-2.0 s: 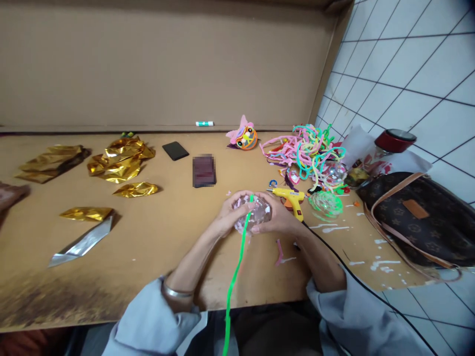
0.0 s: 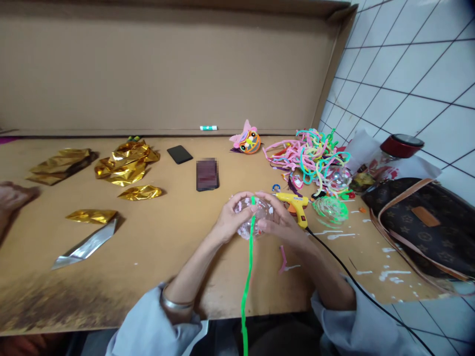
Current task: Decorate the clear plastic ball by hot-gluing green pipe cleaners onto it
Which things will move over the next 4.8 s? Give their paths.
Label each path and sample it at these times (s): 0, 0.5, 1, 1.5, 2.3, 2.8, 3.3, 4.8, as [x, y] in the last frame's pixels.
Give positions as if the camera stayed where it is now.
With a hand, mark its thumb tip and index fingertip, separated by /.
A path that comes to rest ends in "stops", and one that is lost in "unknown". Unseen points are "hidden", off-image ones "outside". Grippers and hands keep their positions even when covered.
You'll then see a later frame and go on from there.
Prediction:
clear plastic ball: [253, 218] [255, 218] [257, 218] [257, 217] [256, 217] [257, 217] [257, 218] [262, 226]
green pipe cleaner: [249, 273] [253, 263] [255, 263] [257, 262] [256, 261] [257, 262] [258, 264] [250, 279]
left hand: [257, 208]/[254, 198] [259, 210]/[256, 200] [257, 205]/[257, 200] [263, 220]/[257, 200] [260, 221]/[256, 198] [264, 223]/[259, 199] [264, 220]/[259, 199] [260, 224]/[268, 204]
right hand: [257, 222]/[254, 195] [251, 230]/[255, 198] [252, 228]/[258, 198] [253, 229]/[260, 198] [253, 229]/[252, 204] [251, 233]/[253, 199] [252, 230]/[254, 201] [274, 242]/[257, 206]

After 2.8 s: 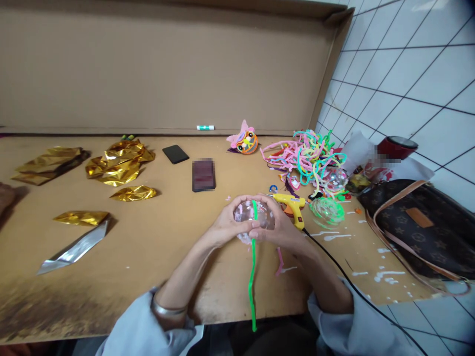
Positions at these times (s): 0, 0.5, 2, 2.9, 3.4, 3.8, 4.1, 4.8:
clear plastic ball: [254, 219] [254, 219] [259, 228] [259, 228] [261, 232] [259, 226] stops
green pipe cleaner: [254, 265] [254, 266] [246, 283] [248, 282] [248, 284] [249, 277] stops
left hand: [261, 225]/[256, 201] [261, 222]/[256, 201] [256, 226]/[265, 206] [257, 226]/[266, 205] [260, 228]/[266, 207] [257, 223]/[265, 204] stops
right hand: [248, 235]/[250, 200] [249, 232]/[251, 203] [271, 244]/[254, 208] [280, 203]/[257, 206] [281, 206]/[257, 211] [282, 202]/[258, 204] [285, 199]/[257, 203] [276, 200]/[258, 207]

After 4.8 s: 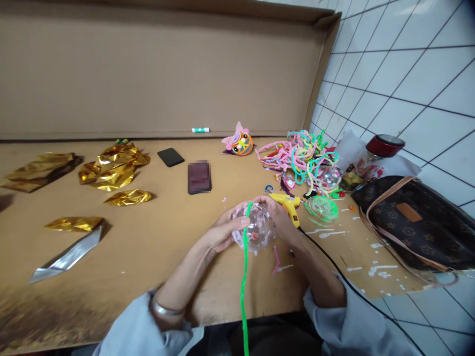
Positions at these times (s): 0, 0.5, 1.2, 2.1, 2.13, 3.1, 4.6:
green pipe cleaner: [244, 277] [244, 279] [245, 281] [245, 281] [244, 281] [221, 278] [223, 276]
left hand: [251, 222]/[261, 203] [251, 221]/[263, 203] [254, 222]/[261, 208] [248, 213]/[257, 208] [247, 213]/[257, 208] [245, 202]/[256, 206] [243, 204]/[249, 195]
right hand: [269, 200]/[253, 207] [269, 199]/[254, 207] [271, 209]/[246, 211] [255, 235]/[241, 209] [255, 234]/[241, 209] [243, 242]/[242, 206] [247, 236]/[247, 203]

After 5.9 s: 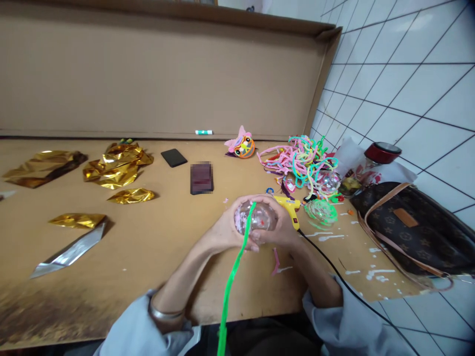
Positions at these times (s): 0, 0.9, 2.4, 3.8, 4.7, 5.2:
clear plastic ball: [255, 220] [255, 220] [243, 209] [253, 218] stops
green pipe cleaner: [232, 276] [229, 274] [183, 239] [192, 256] [198, 261] [201, 262]
yellow hot glue gun: [289, 206] [289, 206] [295, 192] [286, 188] stops
left hand: [261, 253]/[258, 201] [262, 240]/[258, 201] [252, 217]/[243, 193] [258, 235]/[253, 198] stops
right hand: [248, 235]/[252, 203] [252, 239]/[250, 202] [284, 199]/[323, 178] [289, 191]/[293, 191] [289, 193]/[292, 195] [290, 193]/[293, 196]

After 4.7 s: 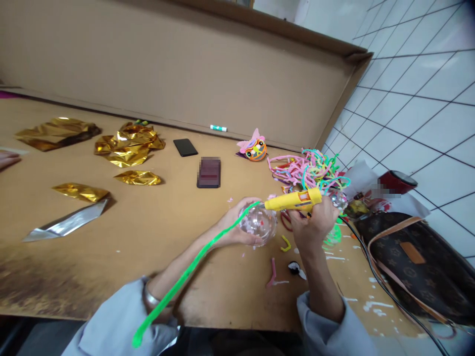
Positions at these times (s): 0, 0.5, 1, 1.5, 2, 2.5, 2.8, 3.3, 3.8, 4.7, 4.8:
green pipe cleaner: [197, 258] [199, 260] [201, 264] [203, 266] [205, 267] [203, 268] [207, 267] [205, 268] [203, 267] [204, 269] [208, 271]

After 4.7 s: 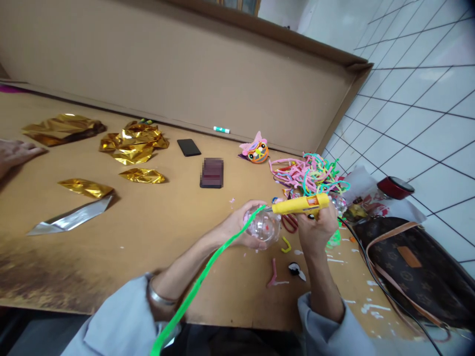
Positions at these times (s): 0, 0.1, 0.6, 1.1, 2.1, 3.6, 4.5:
clear plastic ball: [262, 225] [262, 226] [261, 225] [261, 225] [262, 226] [261, 227] [249, 210]
green pipe cleaner: [207, 267] [211, 269] [210, 268] [206, 270] [205, 270] [208, 270] [192, 242]
left hand: [266, 249]/[266, 207] [266, 249]/[267, 208] [266, 248]/[266, 207] [267, 248]/[267, 208] [266, 249]/[267, 208] [265, 249]/[267, 209] [258, 227]/[251, 191]
right hand: [302, 205]/[308, 215] [302, 206]/[308, 214] [302, 207]/[306, 213] [301, 206]/[306, 212] [303, 206]/[307, 214] [302, 208]/[308, 215] [294, 206]/[303, 206]

